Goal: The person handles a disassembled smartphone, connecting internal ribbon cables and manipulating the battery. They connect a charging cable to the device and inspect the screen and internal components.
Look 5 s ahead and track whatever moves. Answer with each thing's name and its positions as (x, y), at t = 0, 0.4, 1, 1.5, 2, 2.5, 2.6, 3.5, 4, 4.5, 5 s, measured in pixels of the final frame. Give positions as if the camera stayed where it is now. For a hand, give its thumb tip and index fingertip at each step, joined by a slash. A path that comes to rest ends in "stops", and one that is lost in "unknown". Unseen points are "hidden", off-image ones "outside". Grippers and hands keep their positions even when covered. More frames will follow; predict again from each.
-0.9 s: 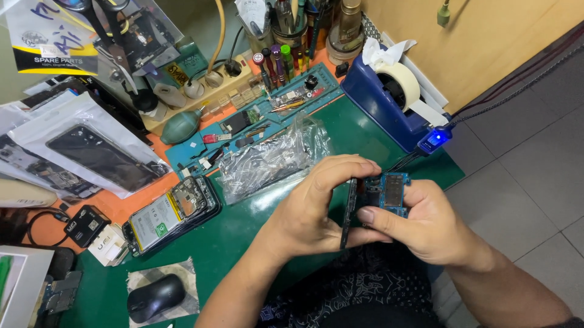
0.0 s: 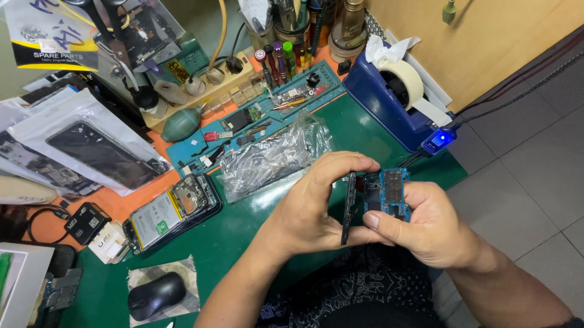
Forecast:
disassembled smartphone: (349, 209) (347, 209) (344, 205) (346, 205) (350, 208) (348, 209) (349, 210) (351, 213) (354, 213) (345, 207) (325, 201)
blue phone motherboard: (386, 193) (385, 193) (383, 193) (385, 190) (380, 198) (379, 200) (380, 200) (380, 203) (382, 203) (382, 203) (372, 197)
left hand: (382, 237)/(362, 165) (381, 237)/(361, 165) (381, 239)/(356, 162) (378, 247)/(359, 164) (381, 234)/(365, 167) (380, 236)/(367, 168) (380, 236)/(367, 169) (380, 239)/(369, 172) (383, 241)/(371, 174) (379, 248)/(362, 165) (363, 251)/(338, 159)
right hand: (368, 215)/(391, 228) (367, 217)/(390, 229) (374, 217)/(379, 222) (376, 203)/(371, 217) (382, 202)/(376, 201) (379, 203)/(374, 206) (379, 204)/(374, 206) (381, 208)/(376, 209) (381, 208)/(382, 214) (392, 204)/(369, 200) (417, 189)/(386, 177)

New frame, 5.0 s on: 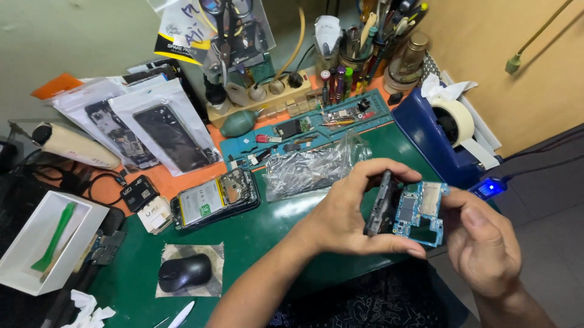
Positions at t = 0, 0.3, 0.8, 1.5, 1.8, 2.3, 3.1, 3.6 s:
disassembled smartphone: (382, 204) (338, 185) (338, 194) outside outside outside outside outside
blue phone motherboard: (421, 212) (374, 185) (334, 163) (302, 283) outside outside outside outside
black charging cable: (459, 192) (459, 192) (411, 222) (445, 263) stops
left hand: (412, 255)/(402, 169) (376, 229)/(345, 144) (324, 207)/(313, 134) (274, 320)/(302, 256) outside/(310, 316) outside outside outside
right hand: (463, 215)/(431, 200) (391, 209)/(395, 186) (400, 225)/(404, 210) (408, 255)/(413, 232) outside outside outside outside

